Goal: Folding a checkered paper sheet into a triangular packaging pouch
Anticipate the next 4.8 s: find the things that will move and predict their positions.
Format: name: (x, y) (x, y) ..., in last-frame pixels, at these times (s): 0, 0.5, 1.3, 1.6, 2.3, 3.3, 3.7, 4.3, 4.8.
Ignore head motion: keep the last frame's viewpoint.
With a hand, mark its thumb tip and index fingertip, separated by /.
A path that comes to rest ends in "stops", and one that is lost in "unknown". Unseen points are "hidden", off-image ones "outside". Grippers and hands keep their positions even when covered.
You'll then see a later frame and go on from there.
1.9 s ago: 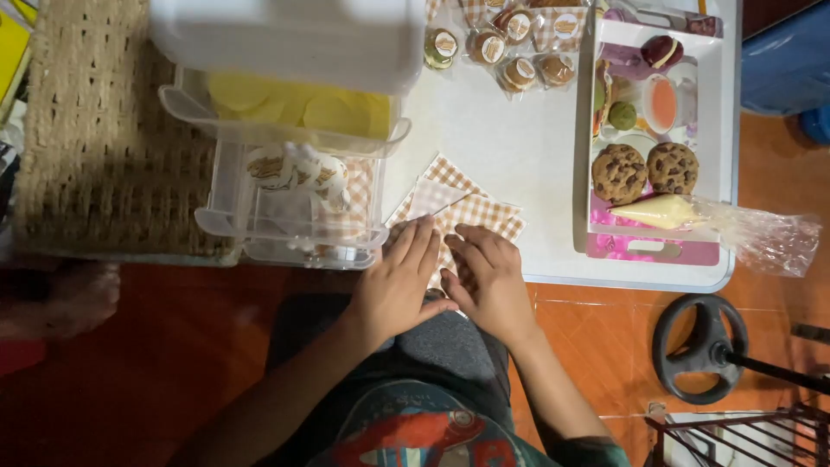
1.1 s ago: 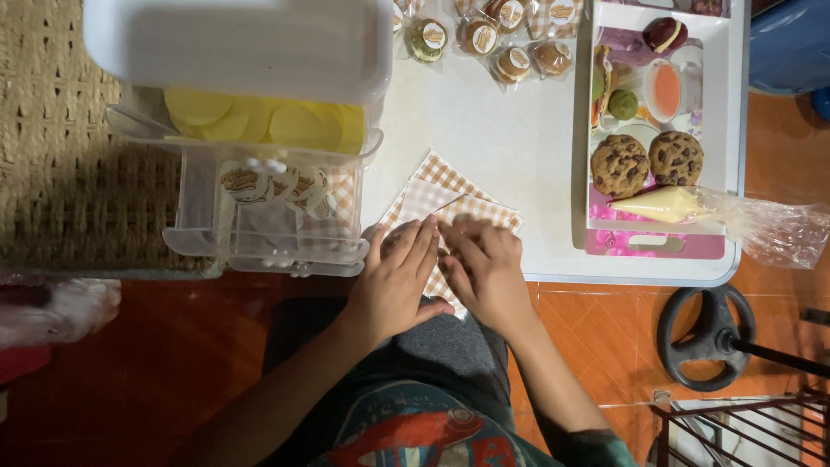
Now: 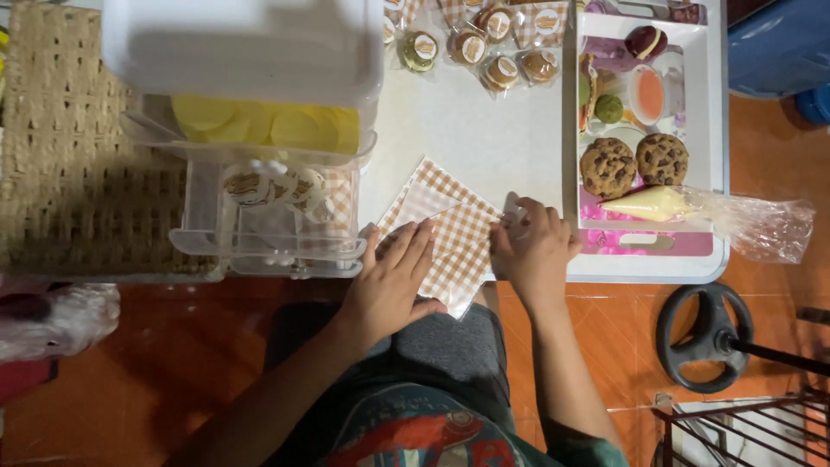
left hand: (448, 311)/(433, 240) (443, 311)/(432, 243) (443, 313)/(436, 250) (445, 312)/(437, 252) (452, 319)/(436, 251) (457, 311)/(431, 244) (455, 315)/(430, 244) (462, 316)/(457, 247) (465, 320)/(459, 248)
right hand: (494, 234)/(521, 207) (459, 241)/(499, 217) (434, 241)/(428, 238) (436, 240)/(428, 228) (438, 239)/(427, 227) (441, 236)/(438, 218) (441, 237)/(450, 214) (454, 208)/(477, 182) (456, 240)/(480, 193)

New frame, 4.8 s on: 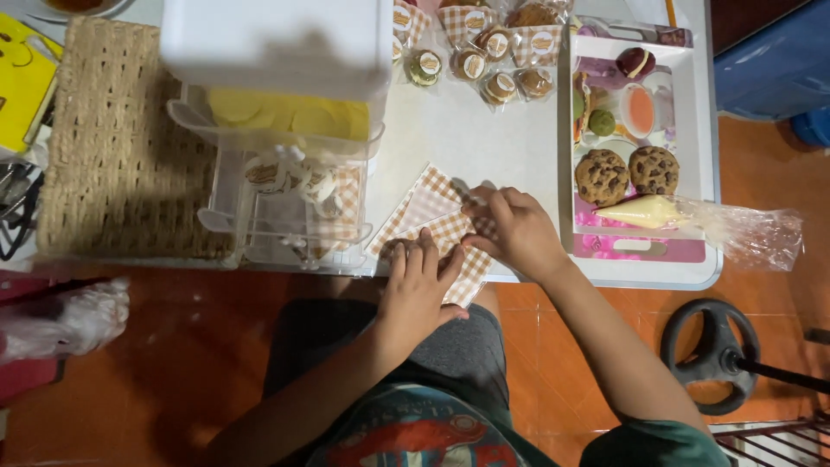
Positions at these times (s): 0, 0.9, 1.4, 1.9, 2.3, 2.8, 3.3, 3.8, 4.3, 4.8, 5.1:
round white logo sticker: hidden hidden hidden hidden (422, 341) (430, 330) (436, 323) (432, 335) stops
left hand: (466, 319)/(461, 248) (246, 164)/(237, 182) (258, 181)/(250, 194) (251, 198)/(253, 212) (407, 377)/(417, 359) (417, 337)/(411, 311) (417, 332)/(425, 331) (412, 334)/(411, 331) (413, 340)/(415, 344) (422, 348)/(417, 338) (425, 344)/(420, 335)
right hand: (458, 241)/(480, 196) (476, 256)/(469, 214) (473, 255)/(471, 213) (464, 257)/(461, 229) (463, 264)/(447, 249) (437, 326)/(430, 309) (438, 327)/(437, 323) (425, 345)/(423, 338) stops

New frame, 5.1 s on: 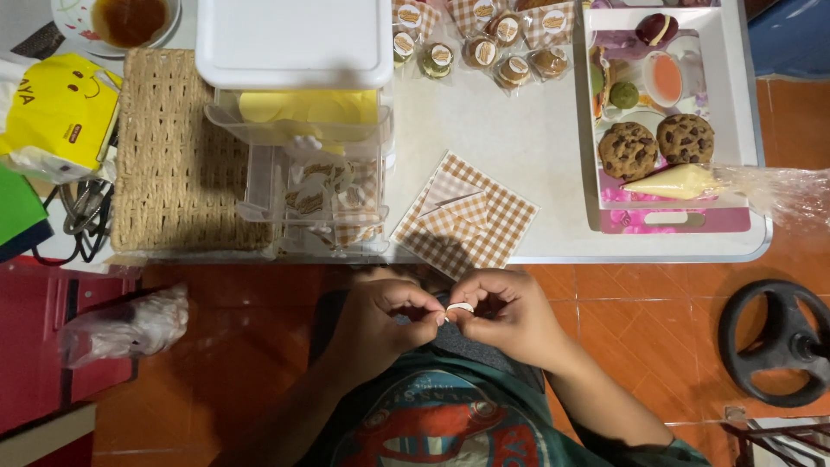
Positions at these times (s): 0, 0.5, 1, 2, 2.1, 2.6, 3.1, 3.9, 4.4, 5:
round white logo sticker: (458, 309) (459, 309) (458, 319) (457, 341) (462, 339) (566, 284) (551, 277) (445, 325) (452, 297) (520, 225)
left hand: (446, 314)/(442, 307) (434, 323)/(435, 325) (438, 331)/(441, 333) (452, 335)/(450, 340) (448, 333)/(448, 337) (241, 113)/(234, 111) (253, 116)/(240, 75) (439, 321)/(444, 278) (438, 300)/(412, 271) (463, 273)/(460, 241)
right hand: (447, 316)/(450, 309) (450, 311)/(450, 313) (449, 322)/(454, 320) (465, 332)/(454, 336) (470, 331)/(460, 336) (580, 284)/(583, 276) (563, 279)/(567, 272) (454, 335)/(455, 279) (476, 308)/(497, 249) (519, 235)/(563, 201)

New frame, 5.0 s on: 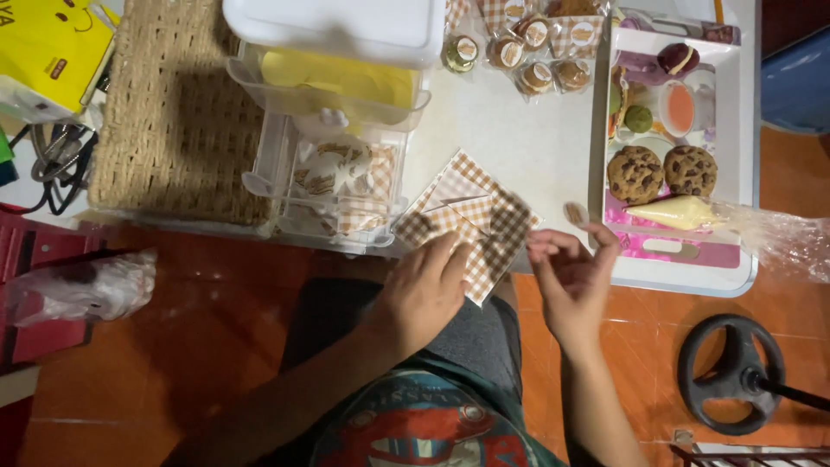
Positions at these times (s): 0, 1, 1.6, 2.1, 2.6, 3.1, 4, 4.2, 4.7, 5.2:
folded checkered paper pouch: (458, 211) (461, 203) (456, 201) (457, 200) (458, 201) (460, 206) (369, 243) (358, 216) hidden hidden
round white logo sticker: (533, 239) (468, 213) (461, 213) (458, 213) (458, 212) (459, 219) (375, 253) hidden hidden hidden
left hand: (468, 280)/(470, 247) (448, 264)/(450, 235) (439, 259)/(458, 215) (438, 258)/(456, 219) (439, 258)/(454, 224) (442, 266)/(455, 227) (364, 282)/(369, 268) (350, 233)/(358, 217) (391, 259)/(363, 219) (405, 269)/(395, 220)
right hand: (529, 249)/(581, 221) (478, 213)/(478, 213) (464, 214)/(470, 217) (464, 216)/(472, 216) (462, 222)/(495, 206) (447, 270)/(459, 224) (476, 248)/(493, 208) (477, 250)/(493, 209) (477, 248)/(492, 208) (465, 320)/(466, 255)

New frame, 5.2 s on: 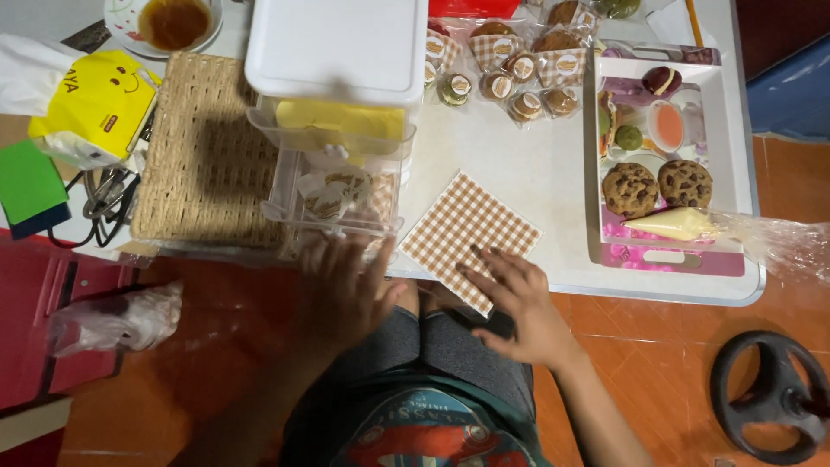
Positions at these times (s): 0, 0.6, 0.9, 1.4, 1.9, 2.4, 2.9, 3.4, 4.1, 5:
checkered paper sheet: (469, 241) (469, 241) (469, 241) (469, 241) (469, 241) (469, 241) (469, 241) (456, 254) stops
left hand: (404, 285)/(393, 239) (450, 335)/(453, 330) (460, 301)/(464, 294) (462, 300)/(466, 296) (456, 305)/(457, 306) (456, 295)/(453, 296) (453, 303)/(458, 297) (459, 286)/(458, 285) (454, 300)/(449, 296) (453, 296)/(450, 297)
right hand: (466, 334)/(465, 272) (479, 311)/(465, 285) (485, 305)/(467, 275) (484, 317)/(471, 276) (507, 297)/(497, 247) (480, 269)/(483, 237) stops

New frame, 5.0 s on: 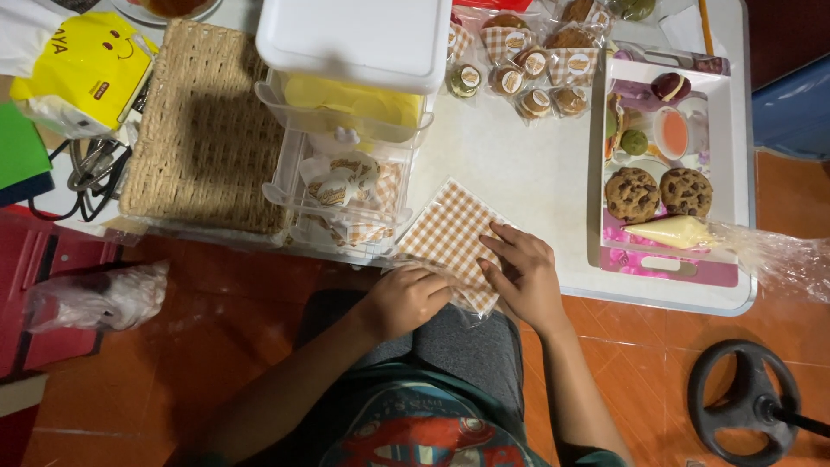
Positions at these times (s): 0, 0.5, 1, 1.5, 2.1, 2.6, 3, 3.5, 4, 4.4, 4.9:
checkered paper sheet: (462, 246) (464, 244) (459, 246) (421, 299) (472, 343) (482, 273) (484, 241) (479, 237) (479, 228) stops
left hand: (453, 291)/(450, 292) (456, 296)/(449, 297) (463, 288)/(448, 292) (452, 317)/(456, 340) (473, 325)/(493, 273) (468, 258)/(475, 203) (477, 269)/(493, 245) (463, 269)/(467, 260) (462, 261)/(453, 260) (456, 250)/(448, 240) (451, 242)/(450, 223)
right hand: (481, 262)/(483, 239) (482, 257)/(485, 230) (481, 254)/(488, 227) (485, 257)/(487, 230) (474, 261)/(472, 243) (511, 261)/(517, 232) (528, 229)/(534, 219) (506, 253)/(502, 243) (500, 282)/(493, 271) (496, 249)/(505, 265) (509, 245)/(513, 242)

